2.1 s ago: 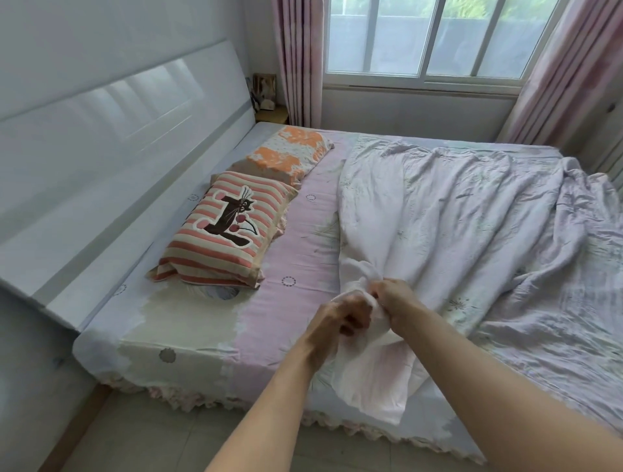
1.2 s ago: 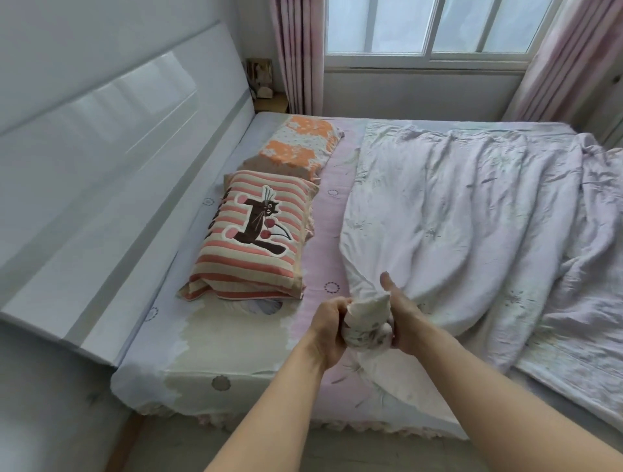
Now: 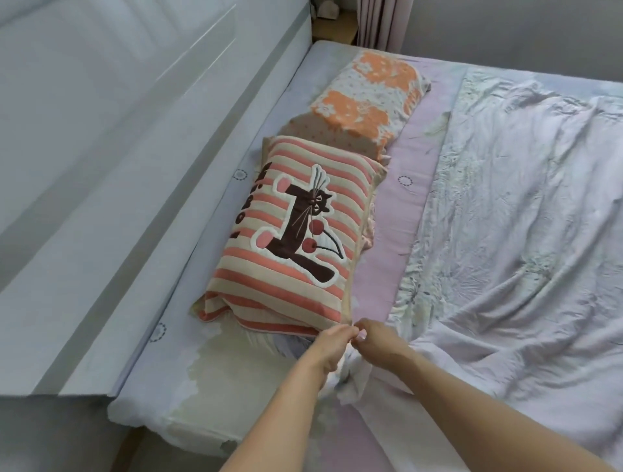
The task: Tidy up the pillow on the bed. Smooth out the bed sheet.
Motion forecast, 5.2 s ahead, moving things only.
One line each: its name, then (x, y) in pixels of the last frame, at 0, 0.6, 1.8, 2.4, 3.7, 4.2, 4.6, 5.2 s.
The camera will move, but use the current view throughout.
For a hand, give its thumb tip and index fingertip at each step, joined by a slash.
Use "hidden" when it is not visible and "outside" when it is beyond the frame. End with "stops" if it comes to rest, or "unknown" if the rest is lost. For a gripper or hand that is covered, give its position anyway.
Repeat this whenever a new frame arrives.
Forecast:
pale lilac floral quilt: (526, 272) (421, 205) (421, 205) (421, 205) (421, 205) (476, 310) (475, 322) (450, 333)
striped cat pillow: (295, 234) (295, 234) (297, 237) (297, 243) (289, 234) (276, 220) stops
left hand: (360, 331)/(365, 331) (319, 265)/(318, 256) (322, 247)/(321, 230) (266, 226)/(237, 233) (310, 296)/(305, 276) (335, 389)/(338, 358) (297, 378)/(305, 372) (304, 388)/(288, 376)
right hand: (355, 335)/(352, 336) (338, 284)/(345, 291) (361, 235)/(377, 239) (323, 217)/(334, 219) (331, 294)/(343, 281) (374, 393)/(370, 378) (377, 365)/(385, 361) (360, 323)/(358, 326)

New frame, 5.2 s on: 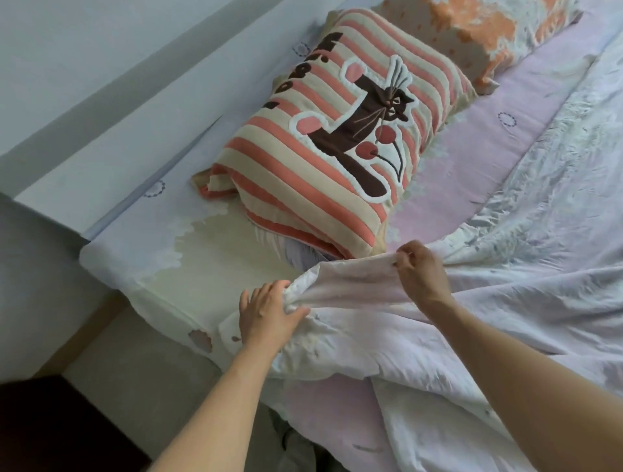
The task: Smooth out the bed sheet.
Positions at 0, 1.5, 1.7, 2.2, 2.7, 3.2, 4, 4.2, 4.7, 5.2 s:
pale lilac floral quilt: (531, 302) (383, 239) (384, 240) (401, 224) (433, 264) (429, 271) (398, 322) (407, 311) (459, 339) (499, 350)
left hand: (306, 304)/(290, 285) (230, 233)/(227, 250) (240, 234)/(229, 256) (237, 290)/(188, 294) (253, 312)/(247, 334) (227, 321)/(214, 319) (191, 340)/(170, 332) (303, 373)/(311, 359) (406, 464)/(411, 452) outside
right hand: (404, 253)/(398, 257) (331, 113)/(343, 115) (321, 138)/(336, 137) (332, 208)/(328, 179) (298, 353)/(311, 363) (375, 354)/(379, 332) (327, 469)/(312, 448) (327, 464)/(314, 444) outside/(413, 459) outside

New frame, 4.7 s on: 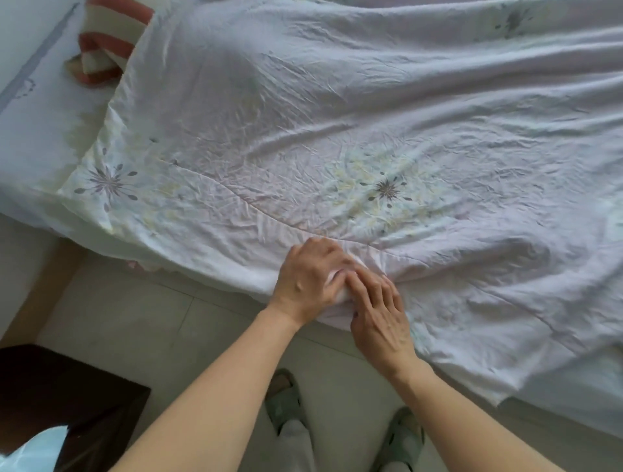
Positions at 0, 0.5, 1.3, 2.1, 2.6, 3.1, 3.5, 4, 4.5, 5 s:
pale lilac floral quilt: (380, 156) (437, 167) (538, 210) (578, 218) (574, 223) (546, 217) (596, 235) outside outside outside
left hand: (343, 271)/(347, 261) (419, 287)/(419, 282) (466, 325)/(474, 286) (441, 274)/(438, 279) (542, 297)/(494, 309) (494, 361)/(486, 353) (546, 405)/(554, 373) outside outside outside
right hand: (365, 313)/(353, 271) (507, 302)/(497, 277) (602, 360)/(607, 360) outside (572, 296)/(536, 292) outside outside outside outside outside

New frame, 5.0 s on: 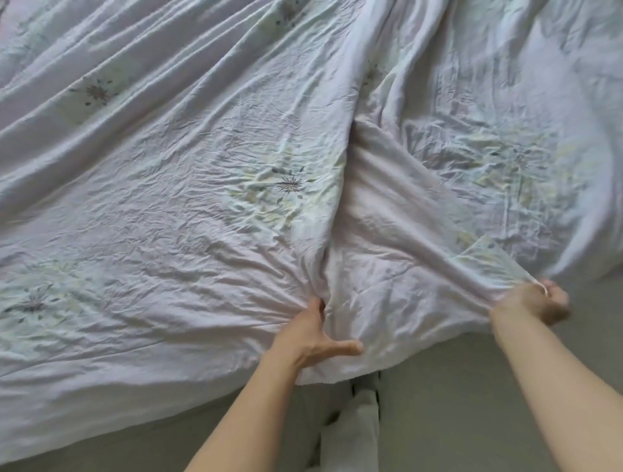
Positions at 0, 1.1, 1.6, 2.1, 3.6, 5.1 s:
pale lilac floral quilt: (297, 170) (368, 167) (359, 165) (368, 157) (437, 135) (525, 90)
pink and lavender bed sheet: (317, 342) (317, 342) (317, 342) (317, 342) (317, 342) outside
left hand: (367, 346)/(327, 301) (383, 257)/(389, 261) (399, 264)/(410, 271) (464, 268)/(469, 252) outside/(593, 223) outside
right hand: (539, 286)/(542, 276) (449, 300)/(437, 292) (417, 262)/(418, 275) (441, 250)/(438, 248) outside outside

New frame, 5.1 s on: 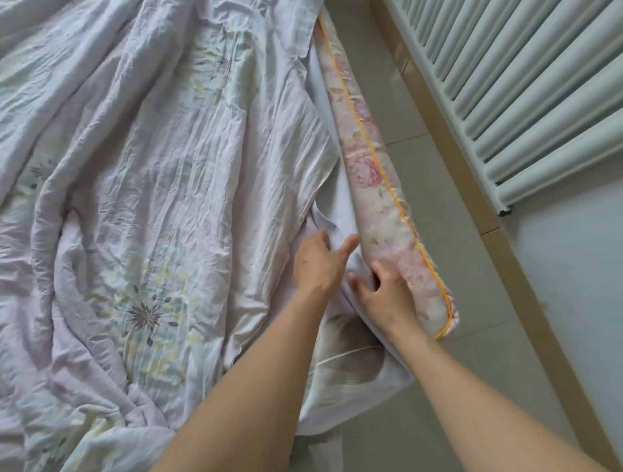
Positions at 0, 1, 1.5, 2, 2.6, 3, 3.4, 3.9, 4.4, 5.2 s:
pale lilac floral quilt: (141, 204) (141, 204) (141, 204) (141, 204) (141, 204) (141, 204) (141, 204) (141, 204) (62, 269) (80, 270)
pink and lavender bed sheet: (331, 302) (382, 261) (377, 288) (374, 284) (362, 284) (342, 273) (336, 260) (360, 156) stops
left hand: (358, 233)/(334, 244) (427, 304)/(428, 289) (484, 378)/(454, 330) (427, 358)/(448, 358) (464, 364)/(471, 336) (452, 341)/(447, 322) (473, 324)/(463, 314) (283, 350)/(253, 326) (217, 365)/(226, 371) (317, 360)/(306, 351)
right hand: (352, 275)/(371, 289) (453, 289)/(479, 313) (458, 312)/(474, 332) (468, 378)/(432, 354) (491, 423)/(497, 423) (464, 311)/(461, 308) (467, 298)/(468, 303) (320, 300)/(312, 291) (224, 340)/(233, 358) (287, 312)/(296, 307)

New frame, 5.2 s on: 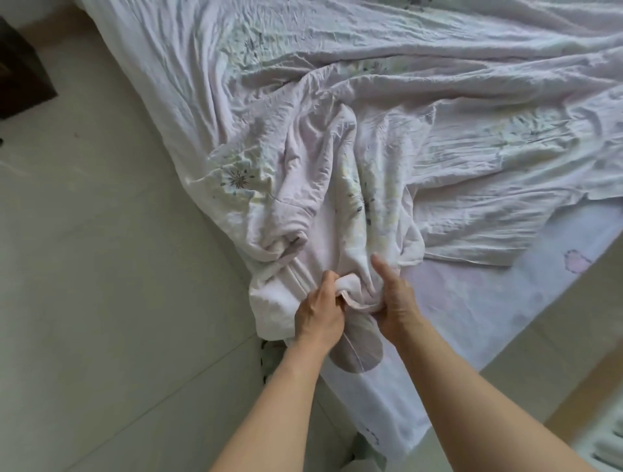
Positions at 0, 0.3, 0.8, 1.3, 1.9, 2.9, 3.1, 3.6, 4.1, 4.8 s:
pale lilac floral quilt: (341, 117) (343, 119) (360, 121) (355, 143) (354, 145) (360, 149) (356, 146) (368, 138) (376, 130) (409, 97)
left hand: (337, 293)/(341, 283) (383, 333)/(373, 295) (430, 368)/(418, 361) (413, 380)/(418, 372) (324, 394)/(299, 391) (486, 395)/(457, 374) (464, 404)/(465, 386) (526, 395)/(510, 383) (545, 337)/(564, 343) outside
right hand: (367, 255)/(365, 266) (391, 293)/(394, 288) (395, 339)/(401, 344) (412, 371)/(418, 372) (436, 382)/(439, 386) (452, 411)/(442, 395) (476, 397)/(458, 397) (588, 395)/(576, 386) (589, 341)/(555, 350) outside

